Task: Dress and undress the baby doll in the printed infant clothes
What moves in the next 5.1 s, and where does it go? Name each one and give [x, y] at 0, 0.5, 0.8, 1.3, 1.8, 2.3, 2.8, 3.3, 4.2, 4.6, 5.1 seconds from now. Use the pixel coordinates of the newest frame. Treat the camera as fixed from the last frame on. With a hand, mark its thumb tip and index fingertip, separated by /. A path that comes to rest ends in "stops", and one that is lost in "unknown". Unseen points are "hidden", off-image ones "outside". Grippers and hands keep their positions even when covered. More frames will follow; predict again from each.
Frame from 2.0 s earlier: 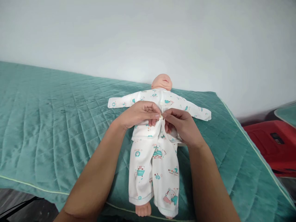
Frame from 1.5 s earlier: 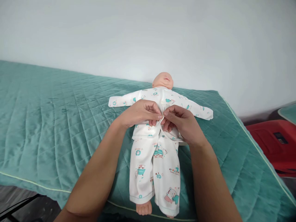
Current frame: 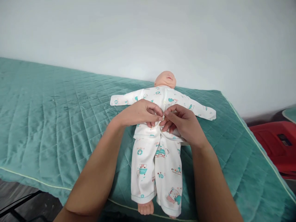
white baby shirt with teal print: [163, 105] [162, 106] [162, 105] [162, 105] [162, 106] [163, 111] [162, 109] [162, 110] [161, 110] [162, 109] [164, 113]
left hand: [160, 120]/[163, 119] [156, 121]/[162, 120] [155, 121]/[162, 120] [154, 120]/[162, 115] [160, 126]/[165, 118] [143, 95]/[146, 93] [130, 104]/[135, 91] [113, 102]/[116, 92] [135, 140]/[135, 137] [140, 136]/[143, 132] [136, 140]/[138, 136]
right hand: [163, 111]/[166, 116] [163, 111]/[166, 116] [162, 111]/[165, 116] [162, 110]/[165, 116] [164, 110]/[167, 117] [191, 102]/[190, 98] [186, 106]/[191, 99] [198, 115]/[205, 108] [178, 143]/[178, 135] [177, 139]/[178, 141] [187, 145]/[188, 140]

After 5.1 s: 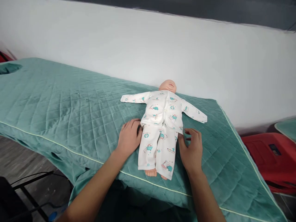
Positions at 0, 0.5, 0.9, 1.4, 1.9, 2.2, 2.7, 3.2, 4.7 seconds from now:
left hand: [141, 128]/[143, 125] [153, 123]/[157, 121] [155, 125]/[159, 123] [153, 124]/[155, 125] [152, 127]/[152, 125] [152, 126]/[151, 124] [151, 125]/[150, 123] [151, 123]/[147, 123] [149, 122]/[147, 121]
right hand: [180, 134]/[181, 131] [170, 125]/[169, 125] [166, 125]/[165, 126] [153, 124]/[151, 123] [153, 125]/[154, 126] [153, 125]/[154, 125] [152, 124]/[153, 125] [152, 124]/[152, 125] [152, 126]/[144, 124]

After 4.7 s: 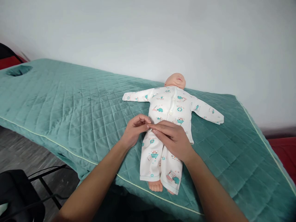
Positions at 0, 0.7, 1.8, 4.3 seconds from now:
left hand: [151, 124]/[149, 123] [152, 125]/[151, 125] [63, 166]/[62, 165] outside
right hand: [155, 130]/[146, 127] [154, 130]/[147, 131] [163, 184]/[157, 184] outside

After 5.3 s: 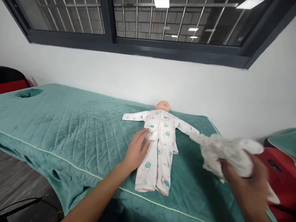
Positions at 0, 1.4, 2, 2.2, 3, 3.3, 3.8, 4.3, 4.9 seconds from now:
cream baby garment with green print: [229, 155] [205, 149] stops
left hand: [150, 141]/[151, 131] [160, 112]/[164, 111] [160, 112]/[164, 111] [160, 113]/[161, 110] [159, 113]/[163, 112] [160, 113]/[164, 112] [160, 114]/[164, 112] [159, 115]/[163, 113] [160, 118]/[163, 119]
right hand: [219, 157]/[234, 147] [163, 115]/[162, 112] [162, 118]/[163, 111] [161, 117]/[160, 110] [163, 116]/[162, 111] [164, 116]/[162, 113] [164, 116]/[161, 115] [164, 117]/[164, 111] [164, 119]/[163, 120]

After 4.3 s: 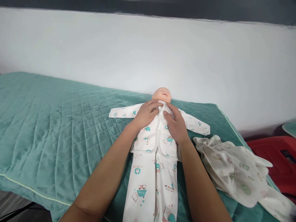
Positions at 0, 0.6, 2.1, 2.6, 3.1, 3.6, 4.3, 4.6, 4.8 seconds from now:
left hand: [157, 109]/[164, 107] [159, 115]/[163, 116] [159, 133]/[161, 133] [159, 133]/[161, 133] [159, 133]/[162, 132] [158, 133]/[161, 131] [158, 132]/[159, 131] stops
right hand: [165, 112]/[165, 104] [165, 116]/[163, 118] [162, 129]/[163, 128] [160, 132]/[163, 128] [159, 131]/[163, 128] [159, 131]/[163, 127] [158, 131]/[163, 125] [159, 131]/[163, 125] [161, 128]/[163, 124]

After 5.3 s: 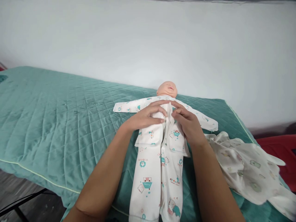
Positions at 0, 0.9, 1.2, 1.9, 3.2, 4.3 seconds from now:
white baby shirt with teal print: [163, 123] [158, 123] [156, 126] [144, 112] [140, 112] [142, 109]
left hand: [165, 120]/[169, 117] [162, 112]/[160, 111] [166, 112]/[161, 110] [133, 99]/[132, 96] [128, 103]/[133, 100] [138, 107]/[140, 100]
right hand: [173, 112]/[173, 116] [181, 108]/[187, 112] [177, 107]/[180, 108] [187, 112]/[192, 117] [190, 115]/[186, 107] [179, 107]/[176, 99]

